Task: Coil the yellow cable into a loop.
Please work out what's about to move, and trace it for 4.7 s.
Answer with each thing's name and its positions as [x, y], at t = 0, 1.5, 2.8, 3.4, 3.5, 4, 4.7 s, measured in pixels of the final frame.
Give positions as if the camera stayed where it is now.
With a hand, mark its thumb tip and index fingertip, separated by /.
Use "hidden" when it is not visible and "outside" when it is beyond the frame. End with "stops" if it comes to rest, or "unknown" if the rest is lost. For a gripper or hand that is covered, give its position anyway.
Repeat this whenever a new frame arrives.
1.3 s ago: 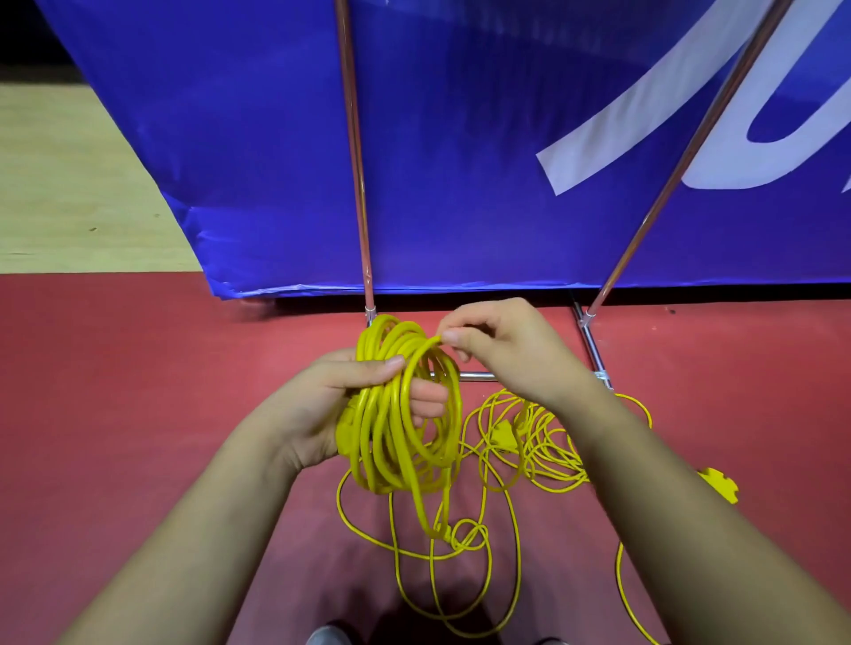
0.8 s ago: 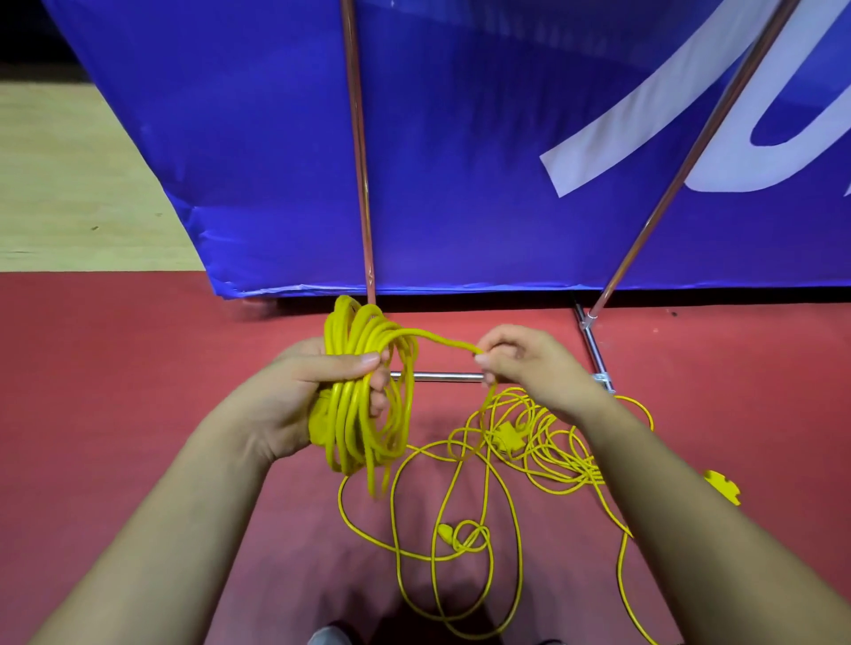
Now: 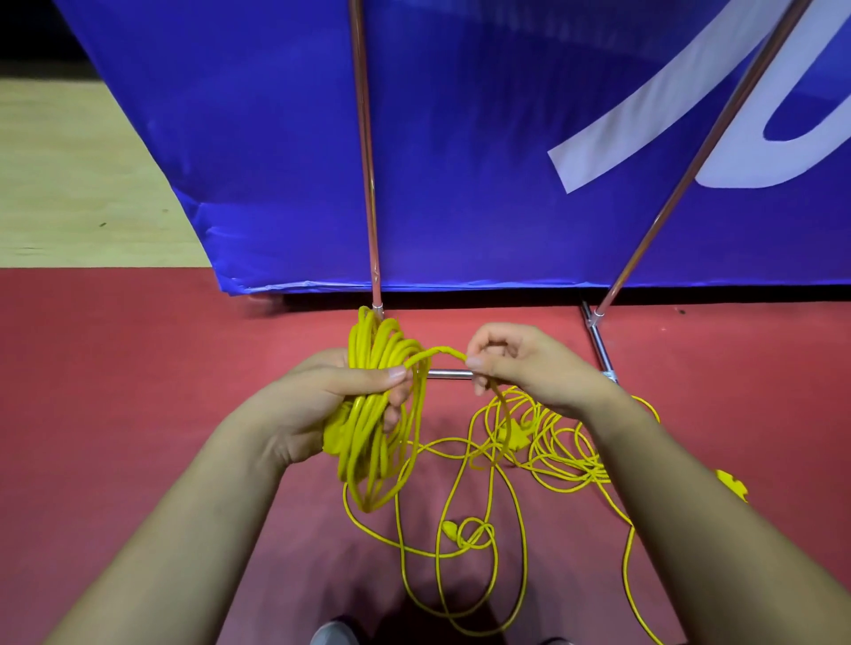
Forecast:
yellow extension cable: [376, 410] [317, 349] [383, 402] [361, 395] [366, 407] [381, 417] [386, 427]
left hand: [408, 378]/[409, 386] [345, 308]/[355, 307] [416, 396]/[419, 393] [379, 375]/[398, 365] [393, 391]/[413, 378] [418, 401]/[429, 395] [420, 403]/[420, 407]
right hand: [466, 364]/[469, 363] [452, 420]/[456, 418] [455, 352]/[465, 357] [496, 349]/[499, 346] [495, 330]/[493, 331] [436, 362]/[440, 363] [431, 366]/[433, 371]

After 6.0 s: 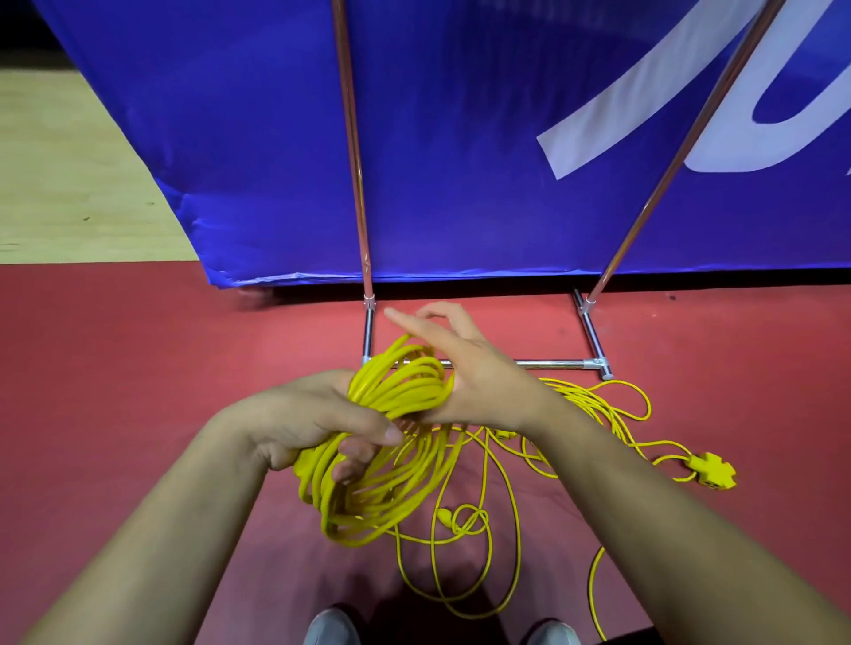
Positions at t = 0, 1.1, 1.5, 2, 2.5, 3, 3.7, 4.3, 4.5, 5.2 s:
yellow extension cable: [386, 446] [419, 440] [421, 445] [369, 395] [348, 385] [321, 375] [354, 405] [365, 410] [345, 414] [359, 408]
left hand: [400, 447]/[382, 434] [434, 423]/[434, 377] [436, 394]/[449, 356] [358, 323]/[362, 300] [331, 309]/[337, 287] [335, 308]/[336, 295] [385, 354]/[397, 335] [379, 342]/[391, 314] [384, 365]/[393, 340] [369, 356]/[381, 320]
right hand: [406, 418]/[386, 318] [450, 383]/[450, 375] [436, 380]/[437, 373] [456, 353]/[459, 349] [467, 346]/[475, 353] [468, 373]/[467, 375] [460, 358]/[464, 361] [433, 382]/[440, 380] [458, 349]/[461, 350] [443, 386]/[451, 397]

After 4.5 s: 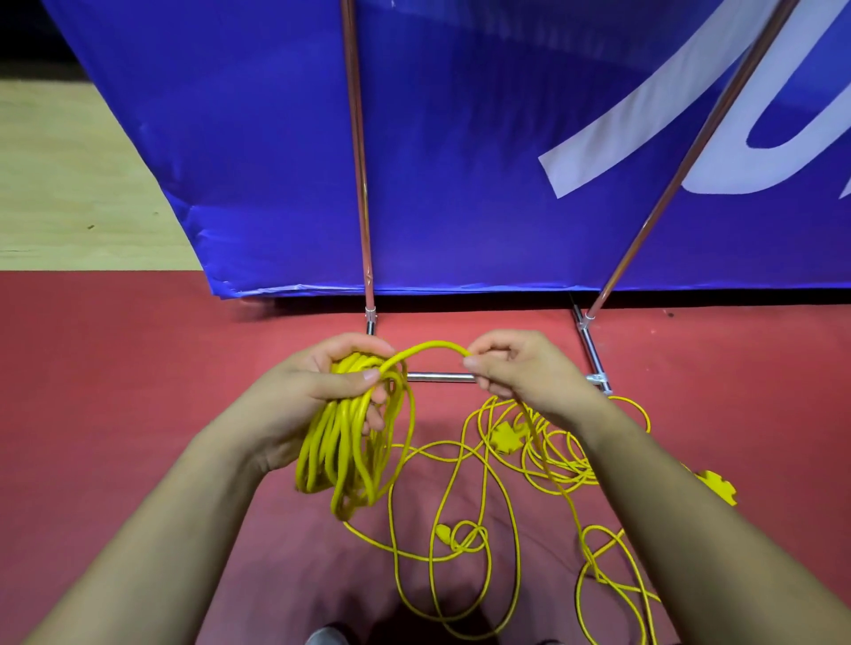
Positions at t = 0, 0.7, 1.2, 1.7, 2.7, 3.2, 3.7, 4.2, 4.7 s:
yellow extension cable: [351, 428] [365, 423] [376, 440] [362, 452] [338, 390] [357, 432] [345, 435] [364, 428] [364, 446]
left hand: [392, 381]/[399, 356] [378, 372]/[389, 336] [407, 399]/[413, 356] [402, 406]/[420, 370] [348, 338]/[352, 305] [381, 389]/[395, 367] [380, 410]/[398, 378] [379, 379]/[382, 345] [399, 400]/[406, 368]
right hand: [463, 365]/[465, 366] [447, 401]/[455, 413] [407, 370]/[410, 363] [449, 356]/[447, 357] [456, 398]/[468, 399] [410, 367]/[408, 369] [456, 353]/[454, 359] [434, 392]/[432, 394] [416, 377]/[411, 374]

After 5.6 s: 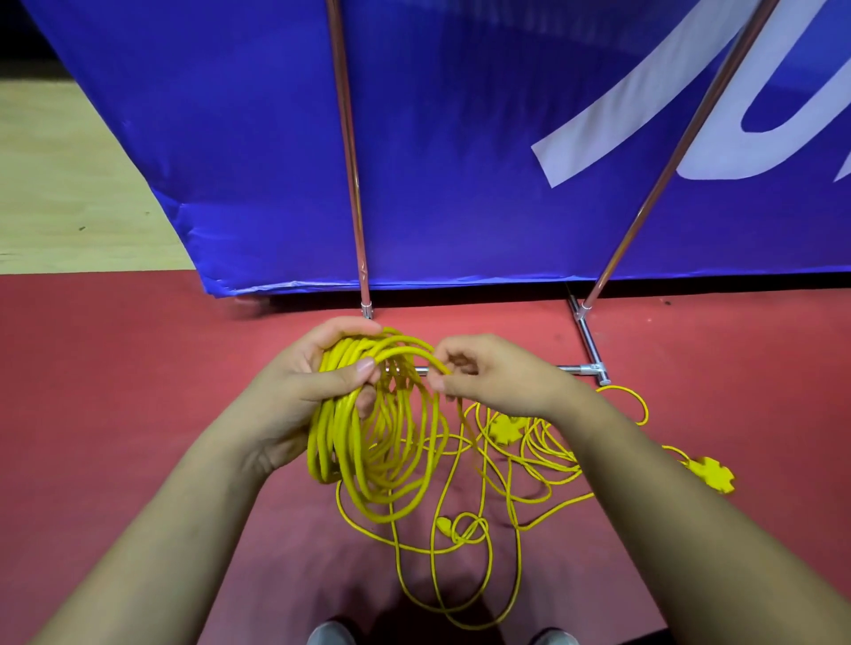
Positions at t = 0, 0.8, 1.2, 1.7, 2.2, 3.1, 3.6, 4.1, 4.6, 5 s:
yellow extension cable: [366, 426] [355, 402] [327, 375] [342, 427] [338, 432] [341, 431] [359, 426] [361, 448] [359, 427] [328, 376]
left hand: [381, 372]/[385, 331] [357, 344]/[363, 326] [335, 322]/[335, 307] [382, 382]/[384, 378] [381, 370]/[378, 357] [360, 357]/[376, 338] [373, 371]/[374, 337] [385, 390]/[394, 362] [370, 370]/[387, 333] [310, 316]/[309, 301]
right hand: [431, 385]/[439, 383] [447, 375]/[451, 377] [450, 394]/[461, 396] [407, 377]/[395, 370] [462, 353]/[462, 352] [449, 358]/[450, 354] [434, 382]/[442, 386] [423, 348]/[439, 346] [431, 348]/[427, 343] [477, 398]/[484, 394]

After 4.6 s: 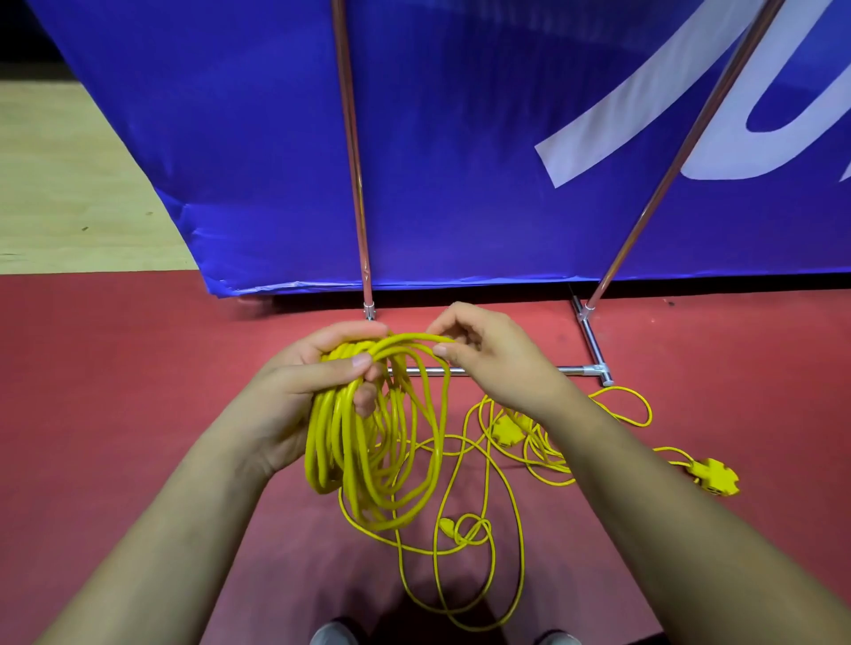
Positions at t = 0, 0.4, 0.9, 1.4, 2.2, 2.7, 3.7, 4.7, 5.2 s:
yellow extension cable: [364, 428] [332, 377] [327, 401] [376, 430] [367, 430] [357, 445] [353, 443] [392, 437] [386, 434]
left hand: [376, 371]/[392, 334] [315, 316]/[314, 302] [358, 351]/[361, 337] [395, 359]/[390, 334] [376, 369]/[374, 342] [385, 390]/[391, 364] [389, 407]/[394, 347] [375, 409]/[369, 333] [387, 408]/[386, 397]
right hand: [436, 348]/[432, 344] [481, 399]/[488, 394] [429, 411]/[431, 421] [439, 373]/[446, 376] [441, 404]/[454, 405] [418, 371]/[413, 372] [400, 369]/[389, 365] [422, 366]/[427, 352] [434, 372]/[437, 358]

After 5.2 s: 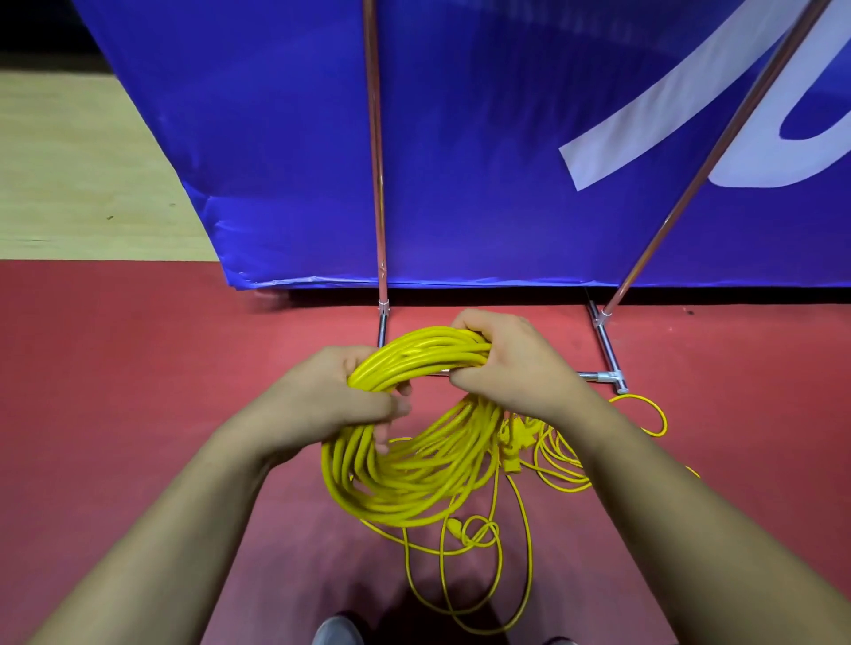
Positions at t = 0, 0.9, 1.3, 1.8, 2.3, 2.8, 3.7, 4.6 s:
yellow extension cable: [406, 432] [382, 397] [373, 409] [372, 442] [399, 428] [374, 391] [322, 412] [417, 431]
left hand: [408, 406]/[407, 395] [376, 324]/[357, 348] [388, 371]/[362, 377] [390, 442]/[373, 425] [402, 423]/[411, 402] [374, 350]/[376, 360] [332, 375]/[320, 387] [404, 439]/[408, 426]
right hand: [455, 372]/[458, 358] [455, 372]/[473, 403] [506, 381]/[493, 388] [508, 360]/[491, 369] [453, 336]/[433, 346] [401, 398]/[392, 380] [444, 363]/[439, 377] [445, 374]/[426, 368]

